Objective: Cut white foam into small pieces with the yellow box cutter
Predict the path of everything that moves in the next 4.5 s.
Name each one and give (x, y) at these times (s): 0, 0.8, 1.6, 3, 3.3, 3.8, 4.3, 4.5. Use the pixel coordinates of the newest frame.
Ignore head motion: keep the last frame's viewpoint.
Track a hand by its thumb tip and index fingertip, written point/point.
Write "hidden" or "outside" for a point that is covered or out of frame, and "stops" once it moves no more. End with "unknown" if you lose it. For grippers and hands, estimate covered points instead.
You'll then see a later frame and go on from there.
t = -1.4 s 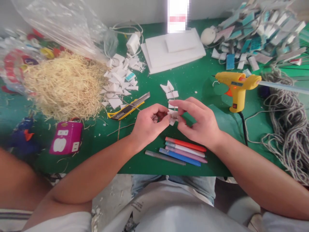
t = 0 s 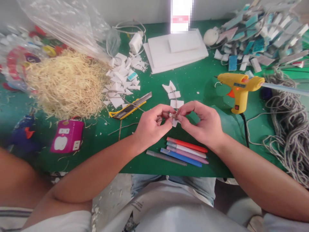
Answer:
left hand: (173, 120)/(174, 114) (173, 120)/(175, 116) (173, 123)/(177, 123) (165, 108)/(172, 109) (165, 109)/(171, 108) (161, 101)/(166, 101) (122, 76)/(119, 74) (112, 75)/(110, 76)
right hand: (179, 117)/(181, 119) (182, 114)/(191, 116) (183, 114)/(189, 116) (182, 111)/(183, 101) (181, 113)/(179, 96) (184, 112)/(182, 115) (187, 111)/(187, 114) (185, 113)/(187, 117)

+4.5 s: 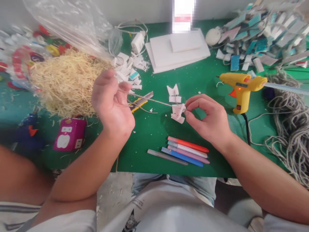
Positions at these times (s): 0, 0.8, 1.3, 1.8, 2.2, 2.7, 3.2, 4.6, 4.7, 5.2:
left hand: (115, 74)/(113, 75) (164, 110)/(172, 106) (169, 110)/(167, 110) (173, 115)/(166, 122) (172, 116)/(174, 118) (172, 116)/(171, 115) (171, 118)/(173, 112) (165, 122)/(177, 102) (170, 125)/(180, 106) (185, 119)/(176, 119)
right hand: (186, 113)/(188, 116) (178, 117)/(177, 119) (178, 119)/(177, 122) (177, 122)/(173, 100) (180, 116)/(174, 113) (185, 114)/(179, 113) (188, 116)/(184, 117) (197, 122)/(191, 116) (191, 122)/(183, 124) (181, 119)/(175, 118)

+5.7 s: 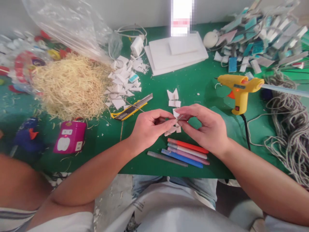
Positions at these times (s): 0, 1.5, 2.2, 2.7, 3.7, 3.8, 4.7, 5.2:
left hand: (182, 121)/(175, 122) (178, 123)/(175, 126) (176, 120)/(173, 119) (172, 120)/(178, 123) (181, 115)/(173, 119) (180, 114)/(173, 119) (179, 118)/(174, 120) (178, 119)/(174, 120)
right hand: (181, 121)/(173, 115) (180, 120)/(176, 120) (178, 124)/(178, 126) (179, 123)/(179, 126) (181, 119)/(179, 111) (182, 119)/(181, 114) (178, 122)/(180, 123) (183, 121)/(185, 124)

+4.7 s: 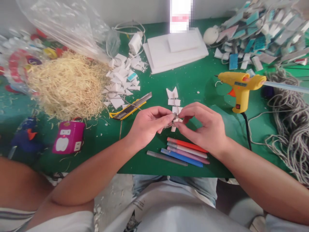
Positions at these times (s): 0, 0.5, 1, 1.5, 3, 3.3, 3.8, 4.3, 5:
left hand: (178, 117)/(173, 119) (177, 118)/(173, 119) (179, 118)/(175, 119) (177, 118)/(174, 120) (177, 116)/(175, 119) (177, 114)/(172, 120) (173, 109)/(169, 116) (168, 106)/(166, 112) (176, 122)/(174, 123)
right hand: (178, 121)/(180, 122) (182, 120)/(185, 123) (179, 120)/(179, 124) (178, 121)/(178, 121) (182, 115)/(179, 95) (176, 119)/(172, 111) (178, 117)/(174, 119) (178, 116)/(176, 117) (180, 118)/(175, 120)

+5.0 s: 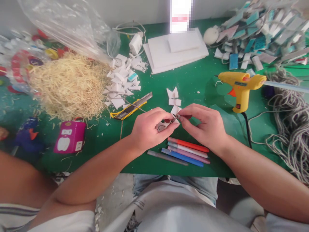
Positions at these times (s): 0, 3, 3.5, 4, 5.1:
left hand: (177, 122)/(175, 123) (123, 67)/(167, 67) (91, 34)/(143, 35) (92, 18)/(146, 29) (128, 46)/(121, 18)
right hand: (181, 117)/(175, 120) (129, 134)/(129, 94) (122, 68)/(121, 51) (116, 109)/(120, 63) (192, 91)/(189, 67)

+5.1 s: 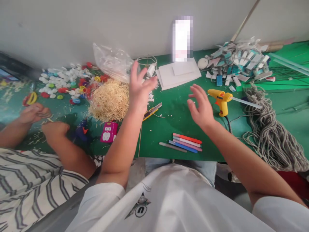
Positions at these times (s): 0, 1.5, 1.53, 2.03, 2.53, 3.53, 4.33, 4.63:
yellow box cutter: (152, 111) (155, 109) (155, 109) (149, 107) (164, 64) (178, 65) (154, 98) (153, 102)
small white foam rectangle: (183, 68) (183, 68) (183, 68) (183, 68) (183, 68) (186, 68) (180, 114) (180, 110)
left hand: (151, 82)/(147, 68) (151, 115)/(153, 110) (152, 115)/(154, 113) (146, 112)/(147, 109) (166, 68)/(163, 72) (178, 77)/(178, 67) (155, 102)/(159, 96) (155, 102)/(158, 99)
right hand: (185, 104)/(183, 90) (195, 101)/(193, 96) (195, 101)/(193, 96) (196, 101)/(194, 96) (196, 100)/(194, 97) (197, 101)/(191, 99) (183, 120)/(181, 108) (183, 118)/(182, 105)

